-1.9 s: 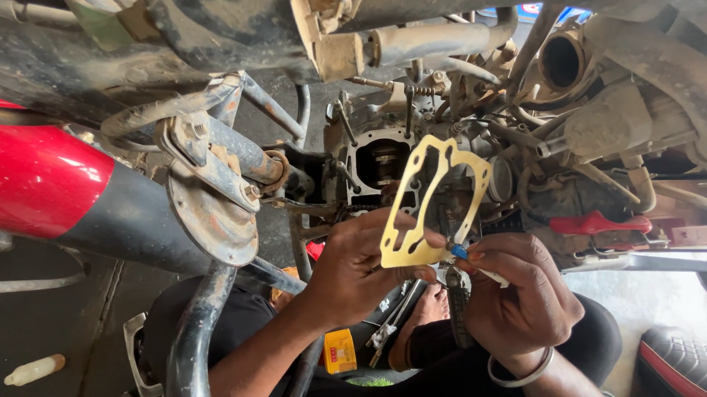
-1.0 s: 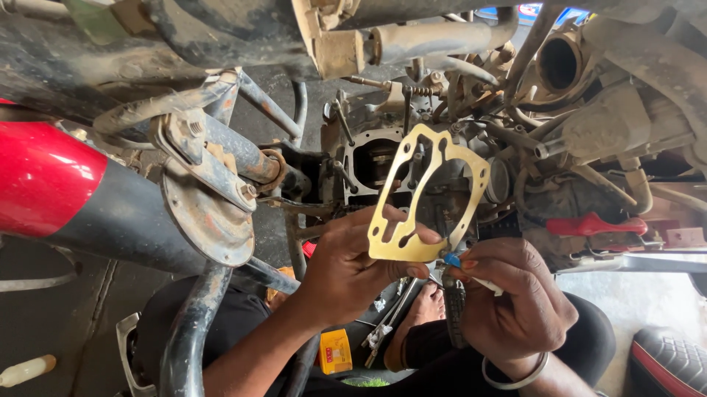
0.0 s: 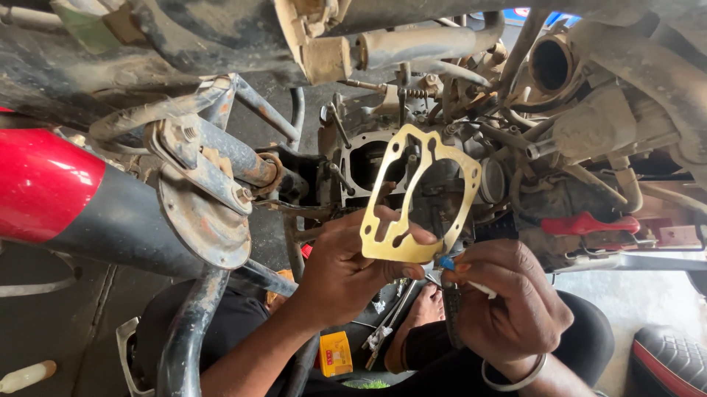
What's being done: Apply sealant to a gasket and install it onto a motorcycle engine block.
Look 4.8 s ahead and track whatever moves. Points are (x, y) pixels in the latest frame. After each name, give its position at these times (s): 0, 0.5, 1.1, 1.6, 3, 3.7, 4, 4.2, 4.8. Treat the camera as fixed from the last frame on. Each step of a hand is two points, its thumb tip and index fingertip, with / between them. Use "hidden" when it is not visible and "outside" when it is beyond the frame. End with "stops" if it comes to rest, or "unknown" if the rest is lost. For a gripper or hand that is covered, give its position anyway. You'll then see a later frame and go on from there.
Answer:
green and yellow gasket: (420, 195) (409, 191) (413, 192) (421, 193) (418, 188) (421, 195) (442, 214) (447, 220) (452, 234)
small sealant tube with blue tip: (467, 278) (471, 272) (481, 263) (482, 264) (460, 275) (463, 291) (457, 290) (464, 292) (466, 298)
left hand: (411, 262)/(420, 238) (416, 267)/(418, 241) (412, 270)/(422, 250) (414, 274)/(422, 245) (406, 266)/(412, 234) (415, 269)/(419, 234) (428, 278)/(442, 256) (429, 282)/(444, 266) (446, 302)/(454, 275)
right hand: (474, 259)/(470, 261) (476, 255)/(476, 257) (476, 238)/(486, 250) (481, 243)/(488, 249) (470, 251)/(472, 260) (456, 262)/(476, 268) (453, 267)/(465, 271) (453, 268)/(467, 273) (456, 271)/(470, 274)

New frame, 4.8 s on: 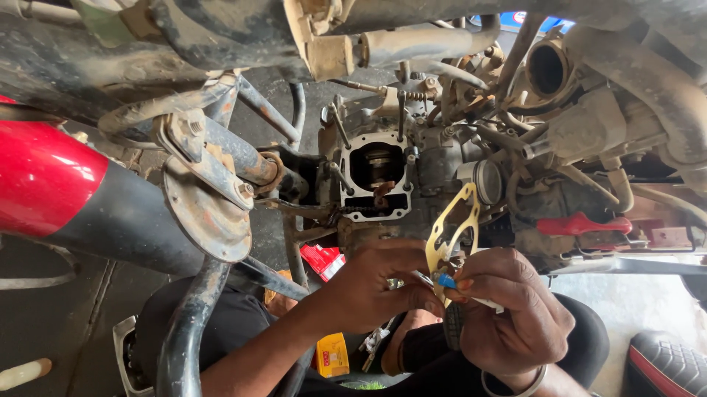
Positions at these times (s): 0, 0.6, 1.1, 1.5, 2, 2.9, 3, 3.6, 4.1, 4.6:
green and yellow gasket: (453, 234) (460, 279) (401, 212) (404, 195) (466, 252) (446, 223) (441, 228) (417, 168) (371, 140) (362, 142)
small sealant tube with blue tip: (470, 293) (533, 269) (423, 345) hidden hidden (360, 312) stops
left hand: (446, 301)/(455, 275) (440, 341)/(456, 310) (386, 281)/(403, 239) (401, 280)/(410, 248) (409, 281)/(425, 262) (378, 258)/(405, 231) (374, 260)/(401, 233) (347, 224)/(380, 198) (278, 136)/(301, 117) (278, 145)/(329, 131)
right hand: (456, 270)/(471, 273) (527, 265)/(539, 257) (423, 352)/(419, 349) (374, 335)/(367, 324) (371, 383)/(358, 371) (489, 298)/(517, 239) (464, 317)/(473, 264) (424, 261)/(411, 213) (365, 223)/(357, 156) (357, 219)/(348, 148)

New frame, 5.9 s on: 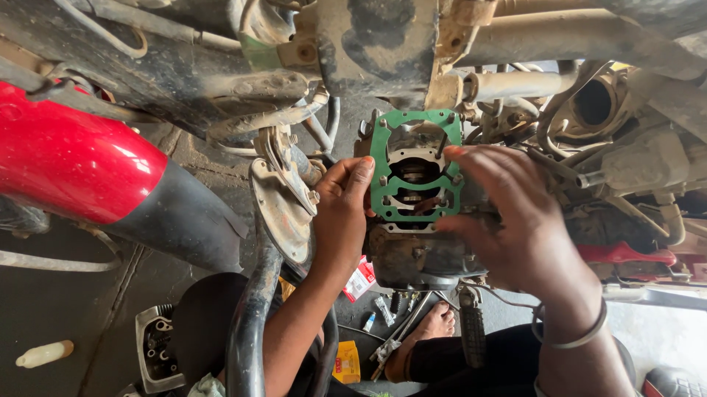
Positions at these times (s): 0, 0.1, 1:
right hand: (430, 233)/(449, 158) (457, 201)/(472, 146) (467, 185)/(463, 153)

